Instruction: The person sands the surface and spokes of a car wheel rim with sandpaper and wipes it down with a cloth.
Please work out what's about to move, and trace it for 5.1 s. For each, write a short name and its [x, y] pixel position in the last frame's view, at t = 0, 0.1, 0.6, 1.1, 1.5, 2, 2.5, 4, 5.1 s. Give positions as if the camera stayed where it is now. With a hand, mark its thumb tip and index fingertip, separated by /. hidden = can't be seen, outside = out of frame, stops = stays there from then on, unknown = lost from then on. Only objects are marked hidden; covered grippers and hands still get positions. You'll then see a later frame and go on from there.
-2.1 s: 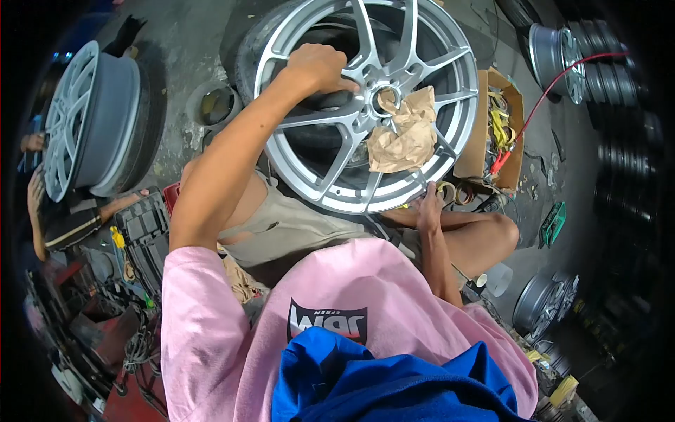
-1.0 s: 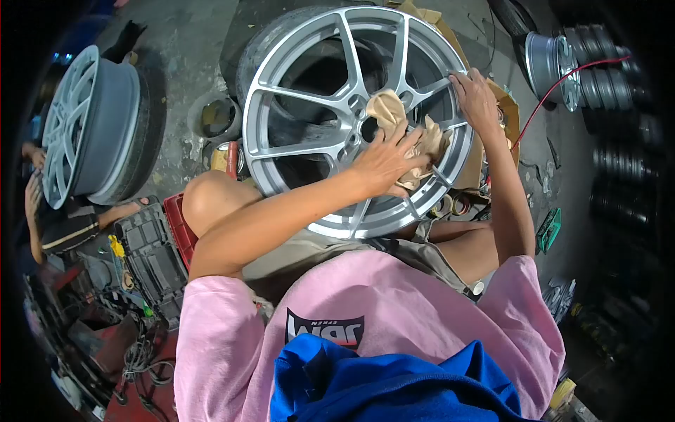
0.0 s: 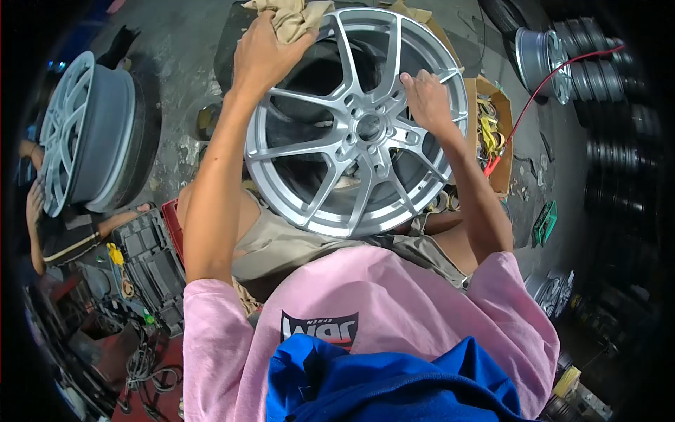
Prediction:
small piece of sandpaper: [406, 80] [408, 85] [417, 88] [436, 81] [406, 78] [431, 84] [406, 33] [443, 40] [417, 89]
left hand: [316, 34]/[286, 15] [321, 29]/[286, 12] [324, 35]/[284, 8] [325, 31]/[286, 9] [321, 32]/[289, 9] [318, 33]/[287, 12] [317, 34]/[289, 16] [322, 29]/[293, 8] [327, 27]/[303, 8]
right hand: [404, 83]/[410, 89] [405, 87]/[409, 93] [415, 87]/[421, 96] [436, 85]/[436, 86] [408, 81]/[402, 85] [441, 87]/[425, 85] [411, 39]/[397, 44] [438, 44]/[440, 40] [424, 96]/[419, 91]

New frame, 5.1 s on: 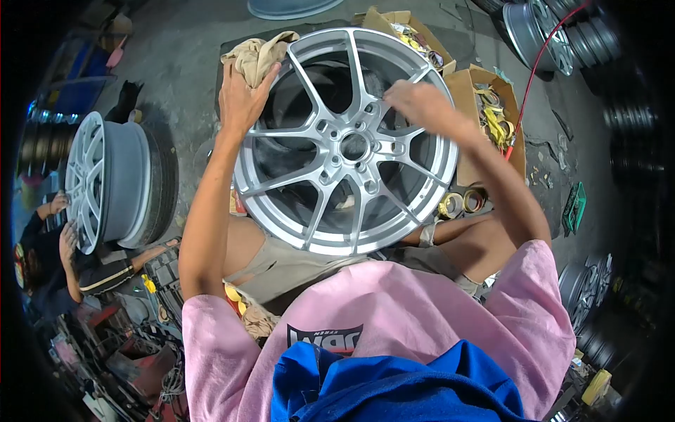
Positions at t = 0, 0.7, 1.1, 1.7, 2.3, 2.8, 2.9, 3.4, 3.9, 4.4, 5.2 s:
beige cloth: [258, 59] [369, 84] [380, 78] [301, 122] [292, 140] [281, 150] [282, 149] [281, 151] [284, 151] [288, 150] [293, 149]
small piece of sandpaper: [387, 98] [420, 102] [411, 128] [412, 127] [387, 133] [382, 133] [381, 132] [398, 128] [395, 125] [385, 120] [418, 82]
left hand: [277, 65]/[255, 53] [386, 134]/[390, 98] [409, 99]/[401, 83] [317, 112]/[300, 108] [301, 148]/[294, 122] [313, 174]/[300, 147] [313, 175]/[300, 150] [310, 173]/[297, 153] [311, 171]/[300, 147] [316, 168]/[303, 147] [329, 164]/[308, 132]
right hand: [395, 103]/[391, 99] [426, 113]/[423, 107] [418, 132]/[415, 130] [415, 137]/[413, 133] [389, 143]/[392, 142] [378, 140]/[380, 132] [380, 141]/[380, 134] [398, 136]/[398, 136] [394, 123]/[398, 128] [387, 116]/[374, 117] [420, 84]/[418, 80]

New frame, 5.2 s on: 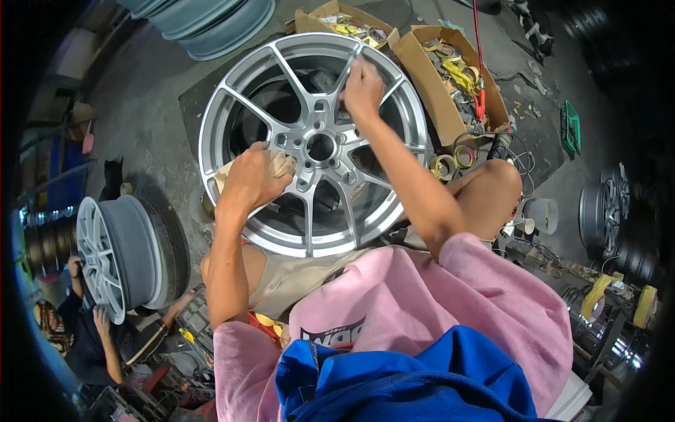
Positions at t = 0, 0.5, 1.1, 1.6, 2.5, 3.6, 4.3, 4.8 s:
silver multi-spoke wheel rim: [320, 147] [314, 150] [309, 153] [310, 153] [308, 159] [294, 146] [299, 143] [298, 143]
beige cloth: [258, 171] [254, 174] [251, 175] [254, 167] [256, 172] [272, 168] [298, 159] [280, 156]
small piece of sandpaper: [353, 63] [357, 47] [363, 111] [354, 125] hidden [349, 60] [356, 60] [318, 83]
left hand: [294, 172]/[267, 150] [283, 182]/[269, 169] [270, 180]/[254, 165] [253, 147]/[243, 148] [265, 153]/[251, 162] [270, 170]/[255, 156] [296, 173]/[281, 146] [275, 139]/[256, 138]
right hand: [354, 65]/[353, 61] [358, 61]/[358, 50] [368, 117]/[366, 110] [358, 124]/[360, 121] [419, 159]/[423, 164] [346, 66]/[348, 65] [358, 65]/[360, 63] [315, 81]/[329, 92]

